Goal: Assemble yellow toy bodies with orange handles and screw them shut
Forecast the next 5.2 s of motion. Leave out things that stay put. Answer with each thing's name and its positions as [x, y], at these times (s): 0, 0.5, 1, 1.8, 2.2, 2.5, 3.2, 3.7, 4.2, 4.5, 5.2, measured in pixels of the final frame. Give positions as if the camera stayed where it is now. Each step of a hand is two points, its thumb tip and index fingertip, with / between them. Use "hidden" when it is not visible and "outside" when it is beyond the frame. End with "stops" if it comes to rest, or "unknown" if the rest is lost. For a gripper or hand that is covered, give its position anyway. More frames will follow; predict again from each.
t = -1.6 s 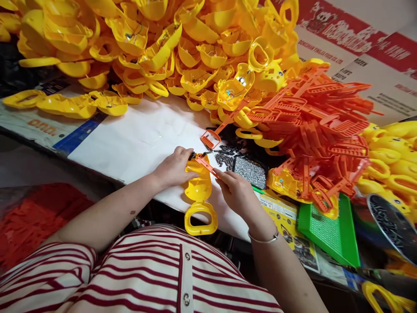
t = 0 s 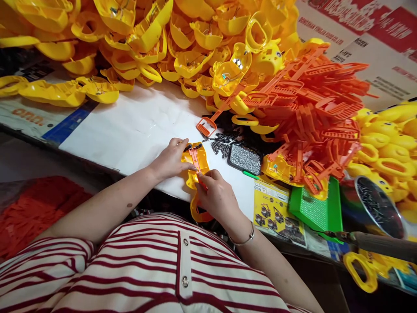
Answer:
yellow toy body half: [197, 170] [194, 162] [188, 167] [190, 165] [190, 164] [190, 164] [190, 167] [190, 167] [189, 168] [192, 165] [195, 167]
orange plastic handle: [199, 171] [199, 166] [190, 180] [191, 177] [191, 177] [192, 177] [194, 179] [194, 180] [194, 183] [199, 182] [198, 185]
small black pin: hidden hidden hidden hidden [215, 149] [216, 143] [198, 152] [199, 148] [199, 151] [204, 144] [200, 148]
left hand: [195, 168]/[189, 140] [200, 151]/[189, 135] [199, 160]/[198, 154] [202, 160]/[199, 153] [202, 159]/[200, 153] [203, 158]/[198, 151] [202, 160]/[199, 150] [203, 161]/[202, 151] [204, 161]/[198, 149] [204, 161]/[191, 137] [204, 167]/[188, 139]
right hand: [198, 182]/[195, 178] [197, 180]/[194, 168] [225, 152]/[219, 157] [216, 152]/[214, 157] [216, 149]/[214, 148] [213, 145]/[213, 143] [193, 150]/[194, 154] [198, 148]/[199, 153] [196, 152]/[196, 156] [200, 144]/[204, 155] [197, 146]/[206, 157]

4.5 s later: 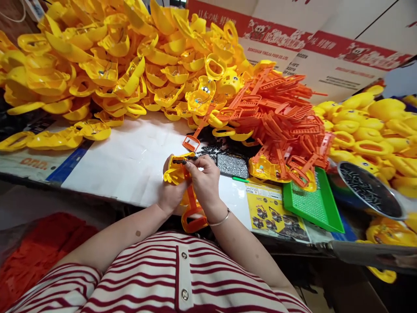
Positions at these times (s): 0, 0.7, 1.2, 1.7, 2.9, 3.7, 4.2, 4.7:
yellow toy body half: [182, 181] [186, 182] [190, 189] [191, 190] [176, 183] [172, 172] [164, 175] [146, 172]
orange plastic handle: [192, 196] [190, 198] [190, 203] [190, 205] [180, 195] [176, 181] [165, 185] [152, 181]
yellow toy body half: [201, 96] [201, 96] [201, 96] [201, 96] [201, 96] [201, 96] [202, 95] [225, 64]
small black pin: [189, 161] [185, 165] [199, 171] [199, 171] hidden hidden hidden hidden
left hand: [192, 175]/[178, 156] [193, 181]/[176, 158] [198, 191]/[191, 163] [200, 192]/[192, 163] [184, 174]/[182, 163] [167, 167]/[170, 154] [153, 159]/[176, 157] [129, 157]/[152, 155]
right hand: [186, 161]/[190, 170] [181, 165]/[192, 172] [196, 170]/[195, 165] [195, 170]/[199, 170] [189, 167]/[187, 151] [242, 122]/[234, 116] [195, 115]/[197, 109] [229, 55]/[224, 65]

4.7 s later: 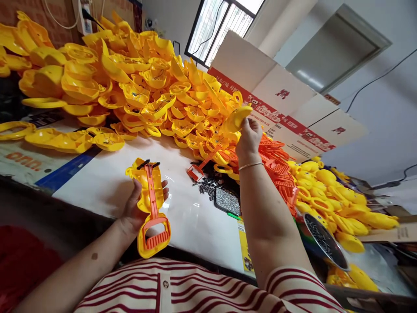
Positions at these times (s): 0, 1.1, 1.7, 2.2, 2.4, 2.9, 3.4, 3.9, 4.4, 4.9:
yellow toy body half: [149, 193] [175, 197] [180, 202] [186, 208] [188, 205] [190, 205] [191, 204] [192, 204] [194, 205] [187, 204]
orange plastic handle: [153, 203] [175, 213] [186, 222] [194, 235] [195, 237] [197, 240] [200, 237] [201, 241] [201, 243] [203, 254]
yellow toy body half: [237, 120] [202, 224] [211, 206] [211, 212] [209, 212] [211, 211] [216, 211] [219, 211] [223, 211] [219, 220]
left hand: [138, 175]/[157, 175] [164, 187]/[191, 193] [186, 189]/[184, 189] [196, 198]/[190, 191] [200, 201]/[190, 189] [202, 201]/[191, 187] [202, 200]/[191, 185] [205, 202]/[191, 185] [201, 212]/[195, 184] [193, 204]/[199, 187]
right hand: [242, 116]/[234, 119] [193, 193]/[183, 194] [219, 193]/[199, 185] [219, 198]/[200, 184] [213, 200]/[202, 179] [206, 200]/[203, 178] [205, 200]/[202, 177] [204, 202]/[203, 176] [205, 208]/[212, 176] [190, 225]/[210, 182]

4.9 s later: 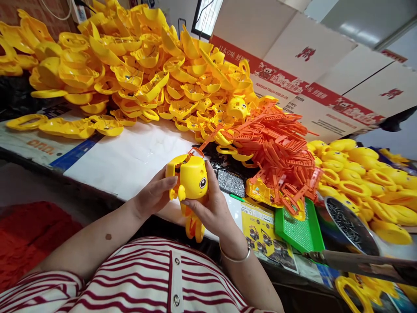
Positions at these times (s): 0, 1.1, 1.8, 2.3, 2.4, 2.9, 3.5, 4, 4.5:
yellow toy body half: [176, 178] [167, 173] [159, 170] [162, 171] [162, 172] [163, 171] [164, 173] [175, 179] [174, 178]
yellow toy body half: [194, 184] [179, 182] [169, 183] [174, 181] [174, 181] [174, 181] [174, 183] [189, 196] [190, 196]
left hand: [179, 176]/[191, 163] [151, 172]/[169, 167] [141, 171]/[163, 159] [144, 170]/[164, 164] [145, 170]/[165, 164] [145, 168]/[167, 164] [153, 171]/[171, 167] [165, 207]/[187, 169] [171, 208]/[190, 175]
right hand: [182, 199]/[203, 159] [169, 196]/[197, 163] [167, 199]/[197, 162] [171, 197]/[198, 159] [172, 197]/[197, 159] [170, 198]/[196, 159] [169, 198]/[189, 162] [178, 205]/[216, 172] [181, 206]/[215, 174]

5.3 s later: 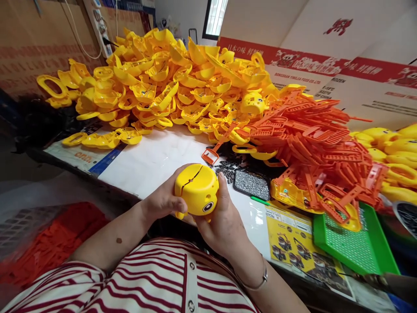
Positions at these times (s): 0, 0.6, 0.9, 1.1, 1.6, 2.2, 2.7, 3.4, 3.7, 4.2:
yellow toy body half: [186, 180] [193, 173] [193, 172] [193, 172] [196, 173] [199, 178] [192, 181] [201, 192] [210, 186] [205, 188]
yellow toy body half: [203, 195] [207, 186] [206, 184] [206, 185] [209, 187] [212, 193] [205, 198] [214, 215] [218, 210] [208, 208]
left hand: [187, 206]/[201, 169] [215, 195]/[203, 164] [217, 193]/[197, 163] [215, 191]/[200, 163] [218, 201]/[204, 168] [223, 213]/[200, 167] [211, 208]/[194, 170] [215, 241]/[208, 180] [227, 229]/[217, 179] [212, 230]/[214, 181]
right hand: [191, 207]/[224, 170] [200, 200]/[228, 169] [201, 198]/[227, 168] [200, 199]/[228, 170] [201, 200]/[229, 174] [198, 208]/[235, 182] [197, 215]/[227, 180] [224, 223]/[207, 190] [220, 207]/[208, 178] [215, 214]/[212, 182]

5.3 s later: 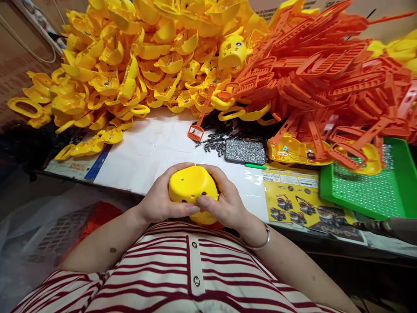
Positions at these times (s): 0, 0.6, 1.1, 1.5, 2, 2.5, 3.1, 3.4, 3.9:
yellow toy body half: [189, 173] [164, 171] [179, 159] [175, 177] [168, 176] [169, 178] [170, 185] [168, 185] [167, 174]
yellow toy body half: [195, 190] [181, 191] [192, 173] [195, 187] [187, 184] [187, 185] [191, 194] [188, 192] [183, 187]
left hand: [197, 210]/[192, 167] [168, 209]/[166, 156] [192, 183]/[175, 148] [174, 217]/[186, 147] [159, 206]/[174, 152] [153, 220]/[172, 155] [166, 239]/[179, 163] [162, 238]/[177, 163] [183, 204]/[178, 159]
right hand: [196, 202]/[192, 171] [178, 217]/[187, 168] [196, 187]/[209, 155] [194, 199]/[200, 162] [191, 198]/[191, 158] [190, 202]/[193, 162] [192, 208]/[201, 170] [190, 207]/[196, 167] [181, 208]/[184, 156]

